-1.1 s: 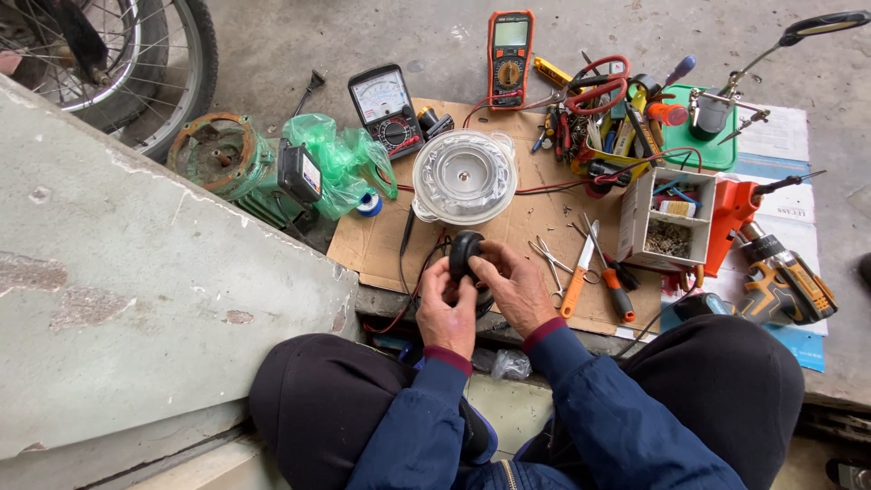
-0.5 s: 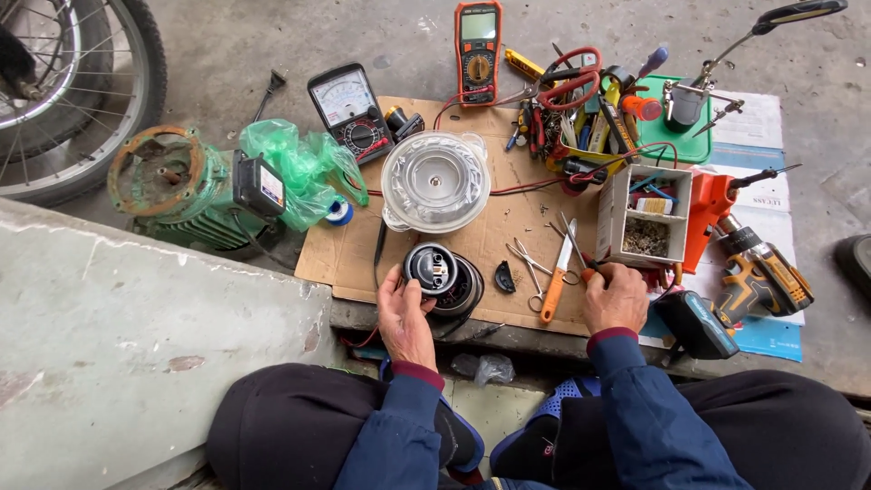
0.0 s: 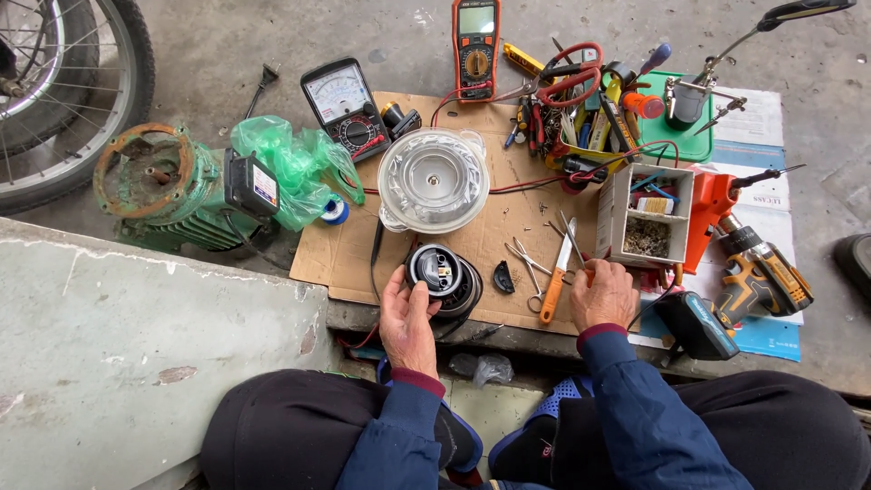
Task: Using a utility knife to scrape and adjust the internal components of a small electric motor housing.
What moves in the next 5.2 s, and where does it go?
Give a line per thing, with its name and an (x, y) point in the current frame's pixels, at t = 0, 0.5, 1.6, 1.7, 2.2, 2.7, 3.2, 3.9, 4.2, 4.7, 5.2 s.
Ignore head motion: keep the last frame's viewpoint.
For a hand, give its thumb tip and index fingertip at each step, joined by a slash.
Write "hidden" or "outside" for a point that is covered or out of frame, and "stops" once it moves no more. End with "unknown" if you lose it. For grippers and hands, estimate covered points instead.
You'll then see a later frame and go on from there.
orange-handled utility knife: (559, 271) (560, 267) (514, 333) (496, 340) (477, 348) (484, 343) (477, 340) (479, 297) (467, 302) (458, 296) (461, 294)
left hand: (423, 285)/(402, 268) (427, 286)/(406, 267) (406, 290)/(406, 270) (407, 288)/(405, 268) (405, 284)/(399, 266) (417, 285)/(404, 261) (414, 286)/(404, 264) (440, 300)/(415, 272) (444, 304)/(421, 276) (441, 309)/(418, 284) (438, 309)/(417, 287)
right hand: (581, 275)/(588, 270) (549, 283)/(558, 274) (520, 337)/(502, 332) (501, 338)/(486, 350) (479, 348)/(472, 342) (474, 336)/(479, 354) (480, 329)/(470, 339) (452, 285)/(466, 268) (442, 280)/(453, 273) stops

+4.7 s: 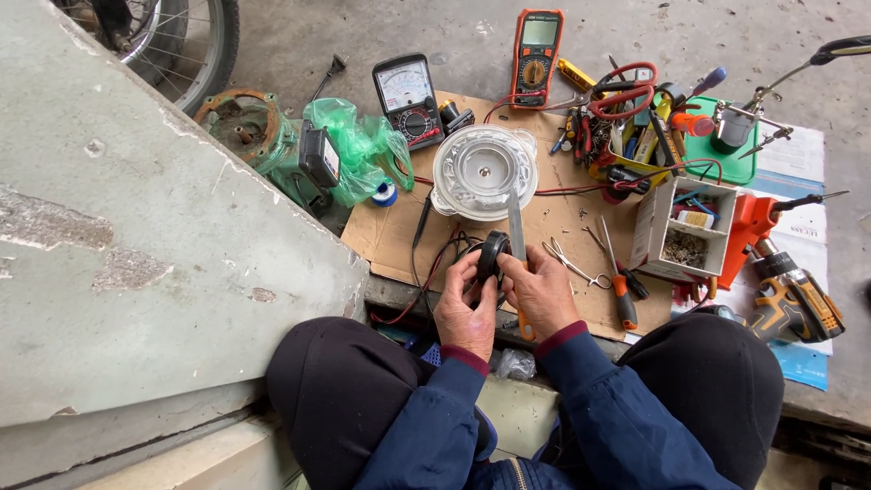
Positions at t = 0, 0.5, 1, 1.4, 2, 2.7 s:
orange-handled utility knife: (520, 265) (523, 265) (522, 267) (528, 274) (534, 286) (535, 273)
left hand: (496, 281)/(479, 255) (493, 281)/(478, 257) (491, 273)/(477, 254) (472, 263)/(460, 245) (481, 257)/(461, 238) (478, 269)/(465, 243)
right hand: (501, 256)/(504, 255) (501, 257)/(505, 251) (499, 258)/(504, 252) (527, 259)/(510, 259) (528, 281)/(522, 297) (534, 277)/(534, 279)

